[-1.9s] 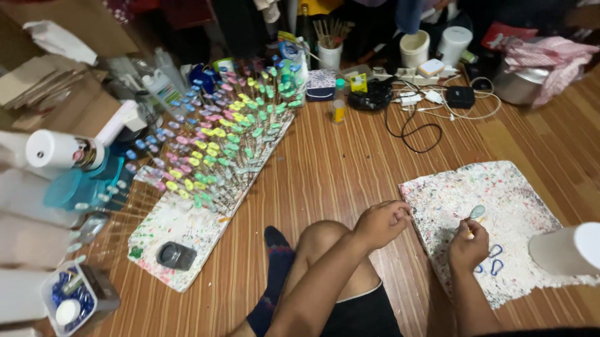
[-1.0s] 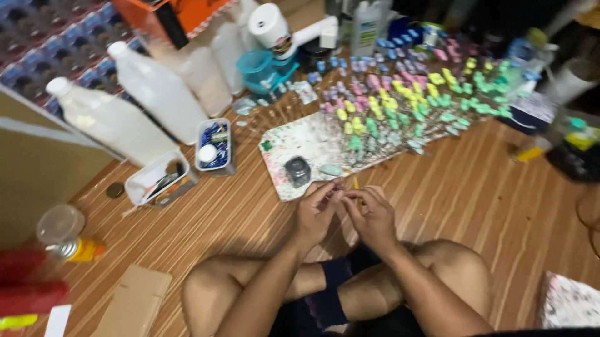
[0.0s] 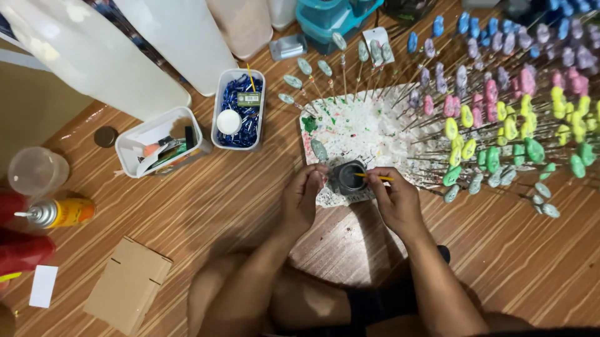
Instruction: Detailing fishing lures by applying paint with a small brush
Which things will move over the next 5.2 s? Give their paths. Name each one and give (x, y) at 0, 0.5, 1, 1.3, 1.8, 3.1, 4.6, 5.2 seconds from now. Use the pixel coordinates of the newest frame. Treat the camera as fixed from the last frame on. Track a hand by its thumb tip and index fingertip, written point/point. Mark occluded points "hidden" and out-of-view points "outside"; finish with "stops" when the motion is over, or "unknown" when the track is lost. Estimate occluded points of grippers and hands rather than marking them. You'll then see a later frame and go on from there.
gray-green fishing lure on a stick: (319, 150) (322, 158) (337, 174) (346, 198) (349, 210) (336, 194) (351, 210) (353, 212)
small yellow paintbrush: (375, 177) (370, 178) (387, 182) (397, 205) (391, 221) (382, 182) (394, 224) (392, 225)
left hand: (316, 175)/(327, 171) (319, 179)/(329, 174) (331, 192)/(342, 194) (339, 209)/(345, 220) (340, 217)/(348, 222) (327, 204)/(329, 214) (341, 219)/(350, 222) (342, 220)/(351, 225)
right hand: (374, 178)/(370, 175) (367, 179)/(363, 175) (390, 179)/(383, 180) (407, 205)/(380, 193) (375, 225)/(373, 223) (379, 184)/(377, 181) (377, 226)/(378, 224) (374, 223)/(375, 222)

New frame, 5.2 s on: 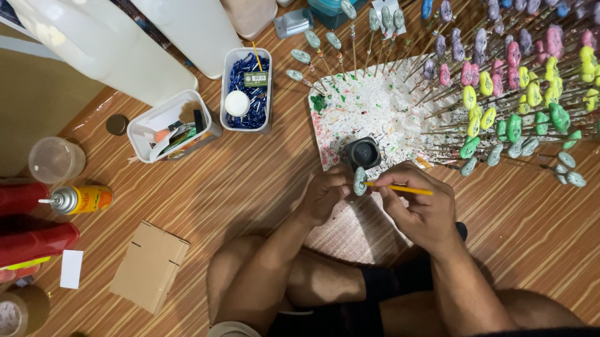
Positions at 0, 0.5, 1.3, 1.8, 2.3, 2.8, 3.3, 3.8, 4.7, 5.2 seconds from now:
gray-green fishing lure on a stick: (360, 182) (361, 183) (361, 185) (363, 186) (358, 183) (358, 183) (355, 179) (327, 133) (356, 160) (356, 160)
small yellow paintbrush: (398, 188) (402, 189) (404, 187) (404, 184) (398, 197) (399, 192) (414, 183) (388, 153) (394, 174) (400, 172)
left hand: (348, 190)/(358, 195) (349, 191)/(357, 196) (351, 191)/(354, 200) (352, 192)/(352, 203) (349, 190)/(356, 197) (348, 189)/(355, 195) (351, 188)/(361, 192) (324, 157)/(334, 143) (366, 184)/(373, 173) (364, 184)/(370, 176)
right hand: (380, 188)/(380, 186) (385, 191)/(384, 190) (384, 186)/(384, 186) (388, 183)/(387, 180) (379, 195)/(377, 195) (381, 191)/(379, 191) (414, 179)/(391, 182) (385, 157)/(382, 151) (383, 175)/(382, 168) (394, 171)/(388, 165)

